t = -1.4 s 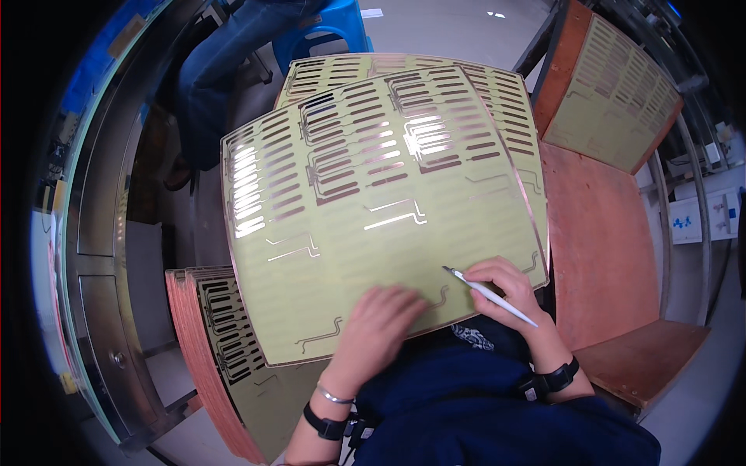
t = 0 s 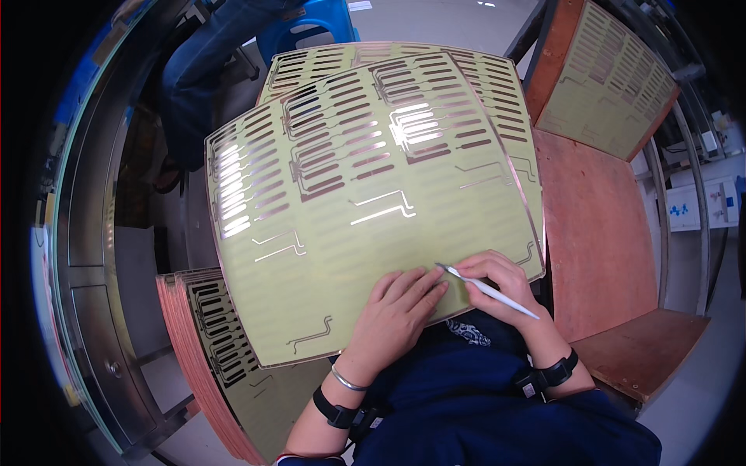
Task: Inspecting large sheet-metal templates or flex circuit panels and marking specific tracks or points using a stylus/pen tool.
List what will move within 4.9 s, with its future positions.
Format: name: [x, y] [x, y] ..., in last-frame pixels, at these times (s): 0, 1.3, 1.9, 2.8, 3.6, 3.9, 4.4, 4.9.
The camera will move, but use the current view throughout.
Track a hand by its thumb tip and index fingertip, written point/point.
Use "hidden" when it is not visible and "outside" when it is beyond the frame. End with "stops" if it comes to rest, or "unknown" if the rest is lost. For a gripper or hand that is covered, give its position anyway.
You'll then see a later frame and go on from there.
green circuit panel with copper tracks: [371, 200] [369, 201] [359, 203] [355, 197] [363, 204] stops
white pen-shaped knife tool: hidden [478, 287] [547, 254] [539, 233] [469, 247] stops
left hand: [428, 311]/[446, 284] [422, 308]/[440, 280] [493, 359]/[514, 339] [241, 301]/[248, 297] [255, 329]/[263, 326] stops

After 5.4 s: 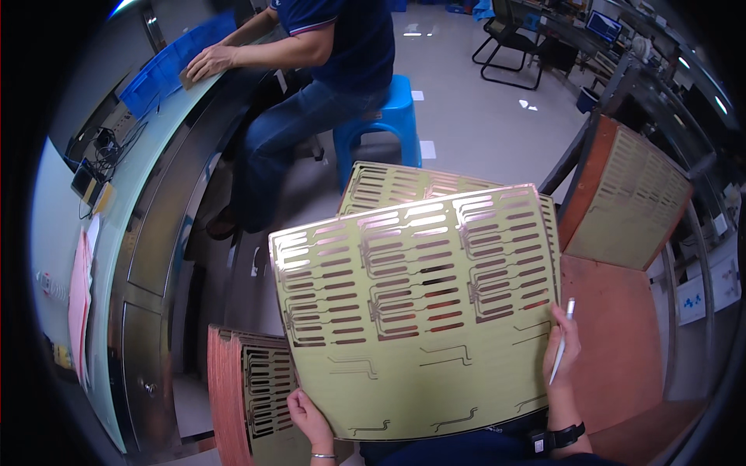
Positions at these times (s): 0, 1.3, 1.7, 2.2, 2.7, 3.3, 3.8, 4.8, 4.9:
green circuit panel with copper tracks: [417, 317] [424, 292] [402, 289] [438, 205] [506, 210] [651, 264] [622, 313] [625, 221] [625, 221]
green circuit panel with copper tracks: [408, 186] [408, 186] [408, 186] [408, 186] [408, 186] [436, 285] [431, 284] stops
white pen-shaped knife tool: [562, 341] [568, 344] [583, 338] [582, 361] [549, 383] [627, 372] [660, 363] [547, 327] [541, 327]
left hand: [301, 392]/[307, 393] [285, 376]/[301, 382] [272, 363]/[284, 369] [284, 350]/[296, 345] [347, 340]/[363, 341] [366, 364]/[379, 345] [337, 355]/[345, 342] [284, 338]/[284, 342] [284, 337]/[283, 341]
right hand: [550, 328]/[550, 315] [566, 323]/[562, 315] [573, 317]/[562, 294] [594, 335]/[575, 308] [549, 359]/[544, 327] [679, 353]/[676, 331] [658, 343]/[656, 340] [537, 318]/[546, 297] [530, 322]/[540, 300]

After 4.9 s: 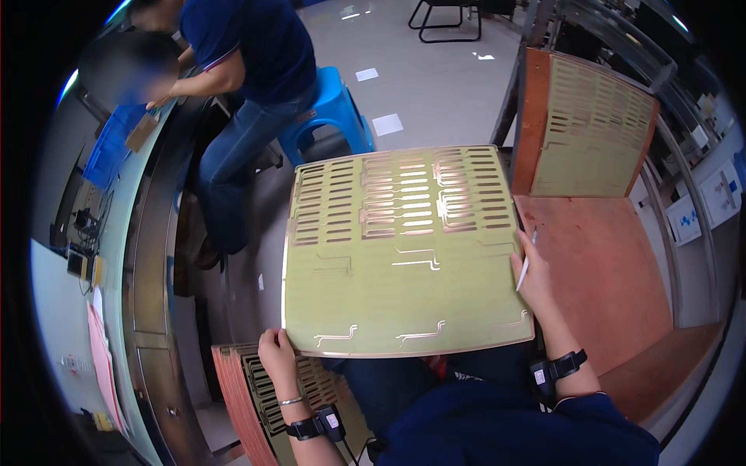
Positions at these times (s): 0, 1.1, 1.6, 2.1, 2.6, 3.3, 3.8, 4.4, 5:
green circuit panel with copper tracks: [406, 248] [428, 258] [425, 260] [425, 259] [426, 258] [424, 252] [425, 254] [430, 247] [430, 261]
white pen-shaped knife tool: [527, 260] [518, 324] [515, 326] [516, 326] [515, 324] [494, 335] [529, 320] [575, 256] [573, 278]
left hand: [279, 330]/[280, 335] [357, 357]/[357, 339] [374, 358]/[380, 336] unknown
right hand: [514, 257]/[519, 233] [500, 317]/[497, 309] [497, 320]/[494, 313] [497, 321]/[495, 315] [496, 318]/[494, 312] [474, 332]/[471, 322] [500, 301]/[495, 287] [563, 241]/[565, 236] [562, 262]/[564, 266]

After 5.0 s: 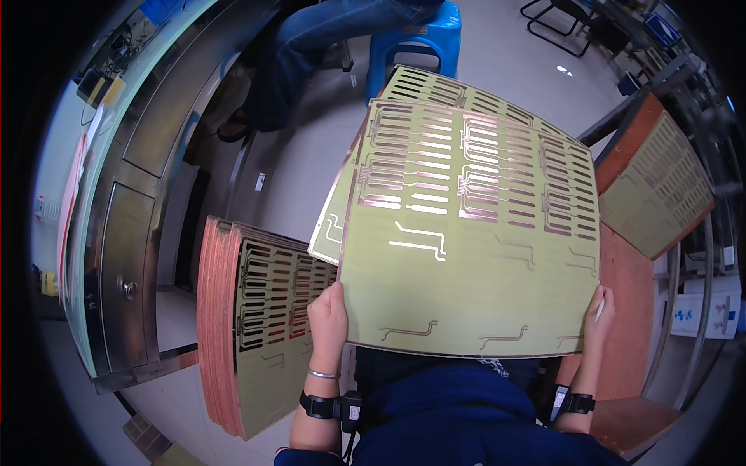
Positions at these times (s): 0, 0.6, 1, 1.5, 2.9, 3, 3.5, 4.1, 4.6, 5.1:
green circuit panel with copper tracks: [476, 227] [483, 228] [477, 237] [474, 237] [469, 239] [471, 238] [459, 239] [488, 246] [482, 233] [462, 218]
white pen-shaped knife tool: [600, 306] [609, 311] [598, 322] [551, 300] [527, 295] [529, 295] [515, 307] [592, 307] [593, 297] [554, 306]
left hand: [337, 282]/[343, 296] [329, 290]/[347, 298] [322, 293]/[333, 305] [313, 308]/[329, 318] [310, 311]/[326, 314] [310, 310]/[327, 313] [309, 303]/[327, 311] [306, 298]/[318, 297] [295, 291]/[310, 292] [338, 283]/[338, 253]
right hand: [599, 288]/[596, 293] [611, 286]/[607, 289] [600, 301]/[597, 301] [537, 285]/[533, 276] [512, 284]/[513, 274] [514, 285]/[515, 273] [513, 287]/[510, 263] [584, 294]/[579, 290] [589, 283]/[584, 275] [543, 297]/[542, 284]

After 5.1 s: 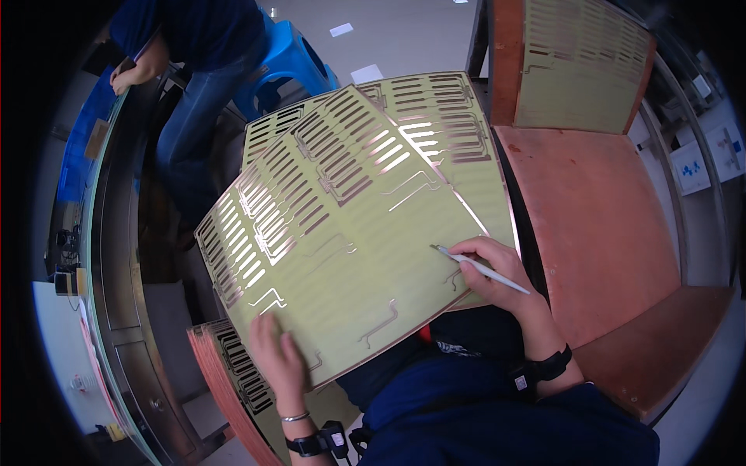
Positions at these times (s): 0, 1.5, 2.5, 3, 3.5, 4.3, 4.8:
green circuit panel with copper tracks: [338, 235] [345, 235] [328, 242] [301, 244] [298, 250] [321, 243] [326, 228]
white pen-shaped knife tool: [483, 269] [520, 245] [492, 227] [513, 203] [523, 170] [562, 210] [563, 213]
left hand: [285, 337]/[270, 314] [396, 278]/[391, 236] [252, 349]/[264, 342] [240, 369]/[256, 358] [250, 373]/[268, 378] [250, 363]/[260, 365] [245, 354]/[254, 355]
right hand: [461, 267]/[456, 251] [494, 231]/[493, 221] [476, 216]/[470, 192] [493, 182]/[492, 157] [491, 143]/[478, 153] [545, 174]/[535, 184] [552, 180]/[540, 192]

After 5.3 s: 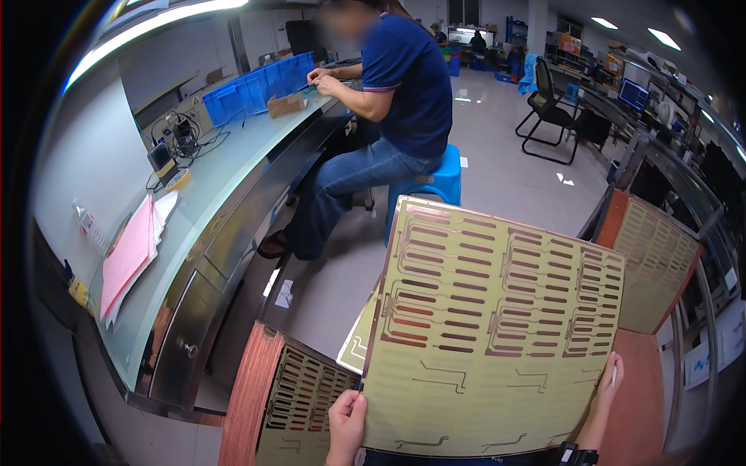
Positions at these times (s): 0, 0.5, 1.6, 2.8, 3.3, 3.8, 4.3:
green circuit panel with copper tracks: [495, 338] [495, 338] [487, 346] [539, 331] [526, 339] [494, 342] [495, 341]
white pen-shaped knife tool: [614, 375] [617, 373] [621, 372] hidden hidden [632, 377] [623, 371]
left hand: [363, 396]/[368, 399] [365, 395]/[373, 397] [342, 353]/[349, 363] [363, 330]/[369, 307] [416, 381]/[411, 358] [408, 378]/[401, 361] [450, 413]/[452, 382]
right hand: [615, 353]/[604, 359] [616, 351]/[606, 356] [616, 347]/[611, 350] [664, 297]/[658, 284] [639, 345]/[631, 332] [624, 361]/[619, 357] [626, 351]/[627, 339]

